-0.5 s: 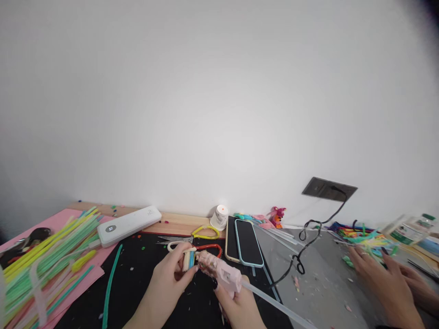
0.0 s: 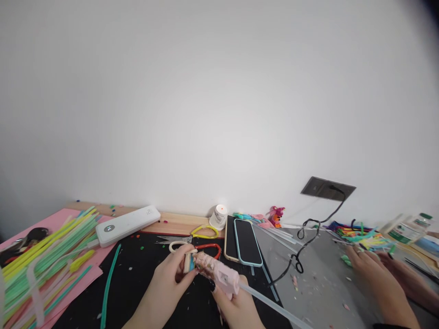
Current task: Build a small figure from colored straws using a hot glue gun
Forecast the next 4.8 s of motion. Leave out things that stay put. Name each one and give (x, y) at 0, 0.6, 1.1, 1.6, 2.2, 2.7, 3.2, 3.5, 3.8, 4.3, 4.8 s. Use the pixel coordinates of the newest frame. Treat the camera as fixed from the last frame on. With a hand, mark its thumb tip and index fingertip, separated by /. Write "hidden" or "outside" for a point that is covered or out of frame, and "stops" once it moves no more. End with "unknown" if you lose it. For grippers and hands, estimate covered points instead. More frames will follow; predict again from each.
pink hot glue gun: (223, 275) (223, 275) (224, 272) (235, 265) (276, 260) (272, 263) (279, 271) stops
multicolored pipe-cleaner figure with white strand: (189, 262) (188, 262) (190, 257) (188, 253) (189, 253) (193, 256) (204, 272) (200, 267) (196, 261) (196, 263) (200, 271)
left hand: (192, 267)/(194, 249) (190, 266)/(194, 248) (193, 263)/(193, 248) (191, 257)/(191, 241) (191, 256)/(191, 242) (194, 259)/(195, 247) (206, 279)/(209, 265) (202, 263)/(201, 253) (197, 257)/(196, 244) (197, 259)/(197, 248) (204, 268)/(200, 261)
right hand: (214, 286)/(211, 278) (214, 285)/(211, 280) (215, 278)/(212, 272) (227, 271)/(221, 264) (286, 267)/(281, 261) (280, 260)/(274, 242) (219, 257)/(214, 251) (222, 257)/(220, 253) (218, 261)/(213, 260) (219, 249)/(216, 265) (215, 255)/(212, 270)

